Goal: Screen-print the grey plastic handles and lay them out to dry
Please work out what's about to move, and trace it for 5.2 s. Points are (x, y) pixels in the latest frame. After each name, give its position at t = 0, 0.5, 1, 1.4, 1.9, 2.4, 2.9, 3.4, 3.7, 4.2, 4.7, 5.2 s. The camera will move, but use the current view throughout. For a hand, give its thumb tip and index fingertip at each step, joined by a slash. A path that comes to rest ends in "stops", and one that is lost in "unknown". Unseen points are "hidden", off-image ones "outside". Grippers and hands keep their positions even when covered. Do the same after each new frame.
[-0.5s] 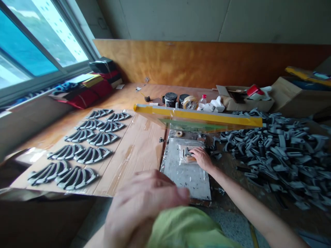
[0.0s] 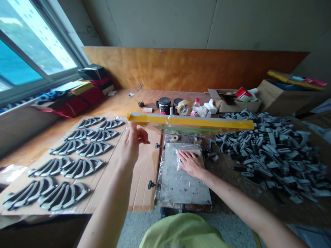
screen-printing frame with green mesh: (189, 125) (182, 159) (180, 174) (180, 174) (180, 174) (180, 174) (186, 125) (165, 127) (165, 127) (178, 125) (180, 165) (180, 174)
small ink-covered squeegee: hidden (185, 137) (184, 141) (186, 148) (188, 152) (184, 139) (184, 139) (184, 139) (184, 139) (184, 139) (184, 139) (183, 145)
curved grey plastic handle: (185, 157) hidden hidden hidden hidden hidden (188, 157) (152, 170) (139, 176) stops
left hand: (133, 124)/(144, 132) (142, 149)/(150, 151) (156, 174)/(155, 169) (156, 174)/(156, 170) (156, 174)/(155, 170) (155, 172)/(154, 167) (142, 126)/(150, 129) (157, 167)/(157, 175) (142, 175)/(138, 185) (142, 127)/(147, 130) (145, 150)/(152, 154) (156, 172)/(155, 167)
right hand: (179, 165)/(177, 153) (203, 150)/(201, 145) (185, 144)/(184, 141) (189, 149)/(186, 150) (192, 154)/(188, 156) (186, 144)/(181, 134) (196, 156)/(196, 153) (206, 168)/(201, 166) (240, 169)/(234, 167) (193, 159)/(188, 157) (206, 148)/(205, 145) (187, 148)/(185, 148)

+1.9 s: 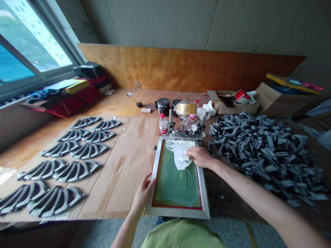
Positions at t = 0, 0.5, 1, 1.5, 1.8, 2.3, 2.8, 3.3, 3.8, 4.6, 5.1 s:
screen-printing frame with green mesh: (178, 178) (178, 178) (185, 129) (163, 130) (163, 130) (177, 128) (179, 169) (178, 177) (179, 178) (180, 176) (185, 136)
small ink-covered squeegee: (187, 156) (183, 142) (183, 142) (183, 142) (183, 142) (183, 142) (183, 142) (182, 148) (186, 157) (184, 143) hidden
curved grey plastic handle: hidden hidden (187, 160) (150, 174) (136, 180) stops
left hand: (154, 178)/(153, 174) (153, 177)/(152, 171) (140, 130)/(148, 132) (155, 171)/(154, 179) (140, 178)/(135, 189) (140, 131)/(145, 134) (143, 155)/(149, 158) (154, 176)/(153, 170) (154, 176)/(153, 172) (148, 162)/(152, 162) (145, 136)/(150, 140)
right hand: (191, 157)/(187, 160) (185, 147)/(180, 137) (195, 159)/(195, 156) (205, 172)/(200, 169) (238, 172)/(233, 170) (191, 162)/(186, 160) (205, 151)/(204, 148) (186, 151)/(184, 151) (190, 157)/(186, 158) (199, 133)/(198, 129) unknown

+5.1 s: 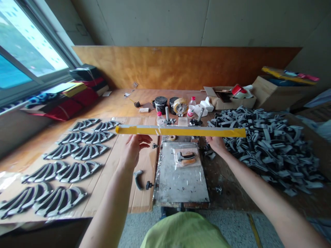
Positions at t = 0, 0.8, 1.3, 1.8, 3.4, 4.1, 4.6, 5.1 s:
screen-printing frame with green mesh: (180, 132) (175, 124) stops
curved grey plastic handle: (186, 156) (186, 158) hidden hidden hidden (178, 182) stops
white tissue: hidden (202, 127) (202, 126) (212, 131) (147, 154) (169, 160) (183, 164) (188, 169)
clear plastic bottle with red cap: (160, 120) (160, 120) (160, 120) (160, 120) (160, 120) (160, 120) (156, 134) (148, 165)
left hand: (142, 133)/(146, 137) (181, 164)/(183, 169) unknown

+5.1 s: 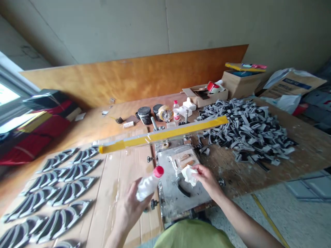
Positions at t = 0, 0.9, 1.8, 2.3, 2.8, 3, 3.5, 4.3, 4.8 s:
curved grey plastic handle: (183, 189) (183, 189) (183, 189) (183, 189) (183, 189) (183, 189) (190, 183) (188, 178) (189, 174)
white tissue: (190, 175) (201, 172) (191, 177) (203, 186) (206, 179) (204, 172) (203, 167) (207, 174) (196, 163)
clear plastic bottle with red cap: (148, 185) (195, 170) (137, 181) (144, 129) (152, 126) stops
left hand: (151, 191)/(143, 181) (174, 173)/(177, 169) (146, 182)/(144, 176) (152, 132)/(148, 130) (152, 153)/(151, 157) (171, 178)/(168, 188) (194, 185)/(189, 189) (195, 177)/(187, 180) (195, 174)/(188, 174)
right hand: (192, 175)/(191, 171) (204, 170)/(199, 164) (198, 173)/(194, 167) (209, 184)/(207, 179) (210, 176)/(209, 173) (208, 169)/(206, 167) (210, 172)/(201, 169) (217, 183)/(205, 183) (203, 171)/(196, 166)

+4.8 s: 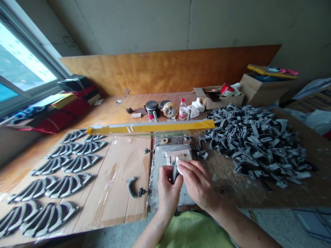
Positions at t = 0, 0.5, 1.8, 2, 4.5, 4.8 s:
curved grey plastic handle: (174, 172) (175, 169) (187, 171) (188, 172) (201, 142) (207, 146)
white tissue: (180, 163) (192, 160) (203, 154) (196, 160) (190, 124) (190, 124)
left hand: (180, 173)/(173, 172) (181, 172)/(171, 173) (192, 173)/(181, 173) (195, 173)/(184, 172) (204, 142)/(201, 142) (205, 145)/(204, 143)
right hand: (185, 172)/(178, 165) (189, 161)/(190, 162) (202, 154)/(202, 155) (200, 162)/(195, 162) (214, 163)/(210, 156) (219, 162)/(214, 155)

